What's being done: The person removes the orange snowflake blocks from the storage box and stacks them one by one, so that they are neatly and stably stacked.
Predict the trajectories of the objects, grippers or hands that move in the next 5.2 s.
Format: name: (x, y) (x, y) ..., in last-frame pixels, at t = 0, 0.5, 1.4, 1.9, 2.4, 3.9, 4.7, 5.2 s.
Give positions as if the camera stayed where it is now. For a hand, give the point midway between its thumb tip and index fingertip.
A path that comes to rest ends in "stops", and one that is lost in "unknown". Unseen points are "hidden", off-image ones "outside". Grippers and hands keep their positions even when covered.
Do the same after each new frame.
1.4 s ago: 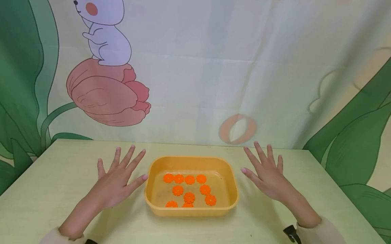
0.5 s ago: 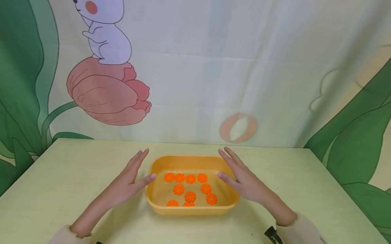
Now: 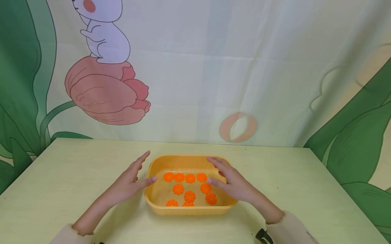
left hand: (158, 161) (158, 164) (160, 171) unknown
right hand: (206, 165) (197, 172) (188, 187) (188, 192) (190, 192) (189, 192) (194, 192) (194, 191)

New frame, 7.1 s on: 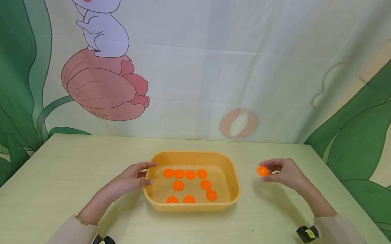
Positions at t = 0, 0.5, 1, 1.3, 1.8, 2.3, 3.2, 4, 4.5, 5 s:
orange snowflake block: (263, 171) (279, 175) (286, 180) (291, 182) (294, 184) stops
right hand: (255, 168) (269, 171) (277, 177) (281, 178) (285, 181) (287, 182) (287, 182) (287, 177) (275, 170) (256, 169)

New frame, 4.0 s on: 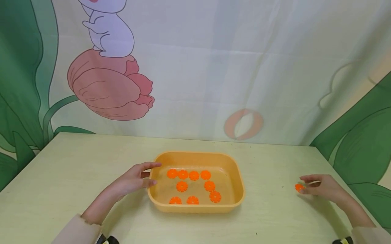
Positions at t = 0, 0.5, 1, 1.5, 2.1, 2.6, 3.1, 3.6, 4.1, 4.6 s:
right hand: (292, 180) (280, 172) (261, 170) (239, 170) (216, 174) (201, 181) (194, 191) (194, 194) stops

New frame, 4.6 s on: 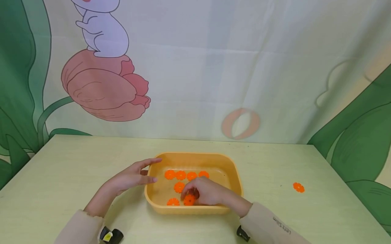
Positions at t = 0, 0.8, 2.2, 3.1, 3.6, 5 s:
orange snowflake block: (189, 200) (191, 200) (209, 182) (237, 176) (253, 176) (287, 178)
right hand: (189, 194) (191, 194) (205, 181) (229, 173) (244, 172) (277, 173)

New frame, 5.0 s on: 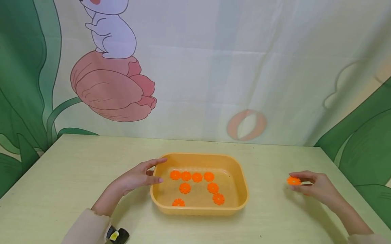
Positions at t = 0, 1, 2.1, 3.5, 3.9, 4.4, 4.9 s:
orange snowflake block: (294, 181) (307, 186) (306, 189) stops
right hand: (283, 175) (295, 180) (295, 184) (273, 169) (257, 171) (239, 174) (227, 178)

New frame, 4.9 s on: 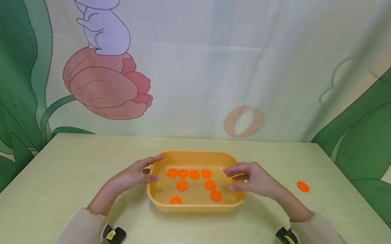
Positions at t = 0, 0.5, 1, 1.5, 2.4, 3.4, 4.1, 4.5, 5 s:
orange snowflake block: (216, 196) (216, 196) (216, 196) (215, 196) (214, 196) (219, 183) (240, 170) (256, 169) (276, 172)
right hand: (224, 176) (213, 185) (211, 189) (213, 189) (214, 189) (214, 182) (234, 168) (248, 167) (266, 168)

